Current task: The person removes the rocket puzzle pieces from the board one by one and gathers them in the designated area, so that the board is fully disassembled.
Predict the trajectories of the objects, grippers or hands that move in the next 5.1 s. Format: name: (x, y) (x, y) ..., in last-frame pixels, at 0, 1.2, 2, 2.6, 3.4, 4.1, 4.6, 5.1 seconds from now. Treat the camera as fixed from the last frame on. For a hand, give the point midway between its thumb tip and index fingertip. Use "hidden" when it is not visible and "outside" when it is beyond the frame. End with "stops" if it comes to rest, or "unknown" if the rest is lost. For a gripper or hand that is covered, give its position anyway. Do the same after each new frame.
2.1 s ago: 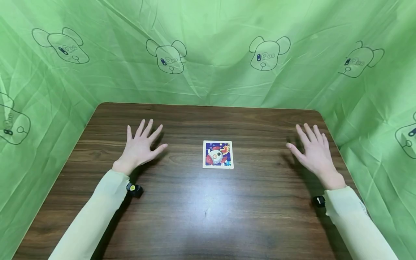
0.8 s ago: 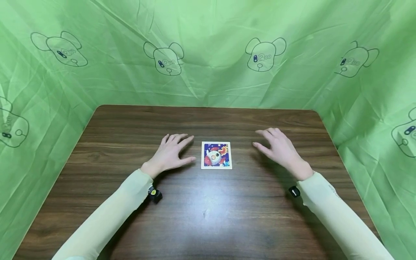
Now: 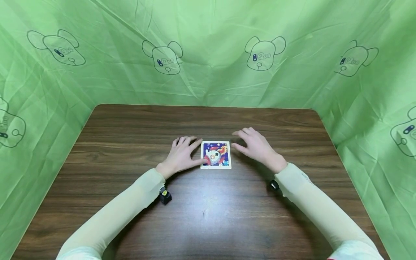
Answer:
purple corner puzzle piece: (207, 147) (207, 147) (207, 147) (207, 147) (207, 147) (207, 147) (208, 145) (216, 142)
right hand: (232, 140) (207, 148) (205, 147) (205, 147) (205, 146) (208, 146) (209, 144) (219, 141)

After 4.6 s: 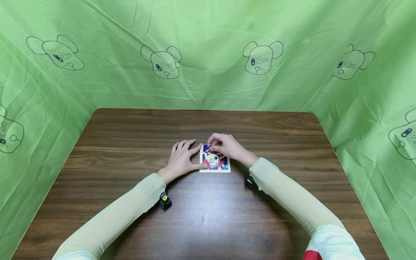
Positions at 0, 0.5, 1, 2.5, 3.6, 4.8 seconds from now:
purple corner puzzle piece: (207, 148) (215, 145) (232, 144) (248, 145) stops
right hand: (208, 147) (218, 144) (234, 145) (250, 145) (244, 143) (225, 154)

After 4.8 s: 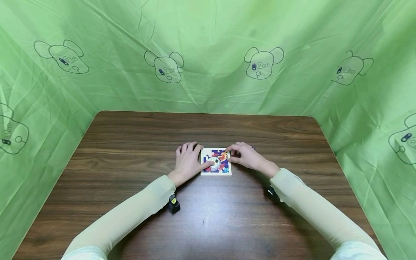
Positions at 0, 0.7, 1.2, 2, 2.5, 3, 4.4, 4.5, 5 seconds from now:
right hand: (226, 157) (215, 153) (214, 151) (216, 156) (216, 154) stops

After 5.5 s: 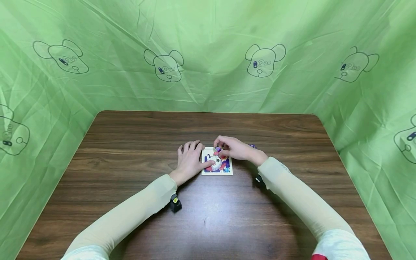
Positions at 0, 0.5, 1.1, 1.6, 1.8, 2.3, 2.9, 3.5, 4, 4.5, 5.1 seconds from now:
purple and red edge puzzle piece: (218, 151) (224, 150) (243, 147) (259, 146) (262, 148) stops
right hand: (215, 151) (224, 150) (244, 147) (258, 145) (263, 145) (266, 146) stops

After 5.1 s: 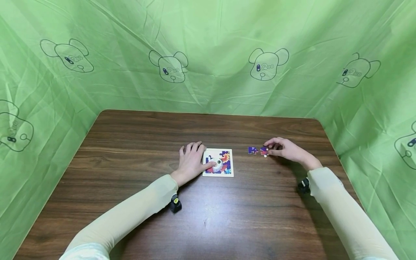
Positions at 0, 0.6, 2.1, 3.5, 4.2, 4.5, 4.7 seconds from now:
right hand: (267, 149) (254, 148) (224, 156) stops

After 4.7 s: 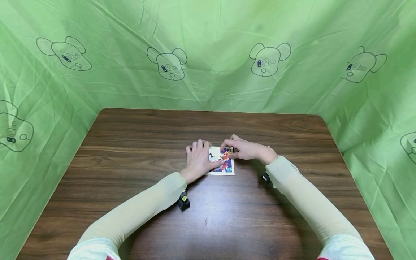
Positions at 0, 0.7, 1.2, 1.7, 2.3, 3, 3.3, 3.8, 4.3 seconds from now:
purple and orange corner puzzle piece: (227, 152) (226, 152) (227, 151) (240, 150) (262, 147) (279, 148) stops
right hand: (225, 154) (225, 154) (226, 150) (242, 149) (265, 146) (281, 146) (281, 147) (279, 147) (278, 150)

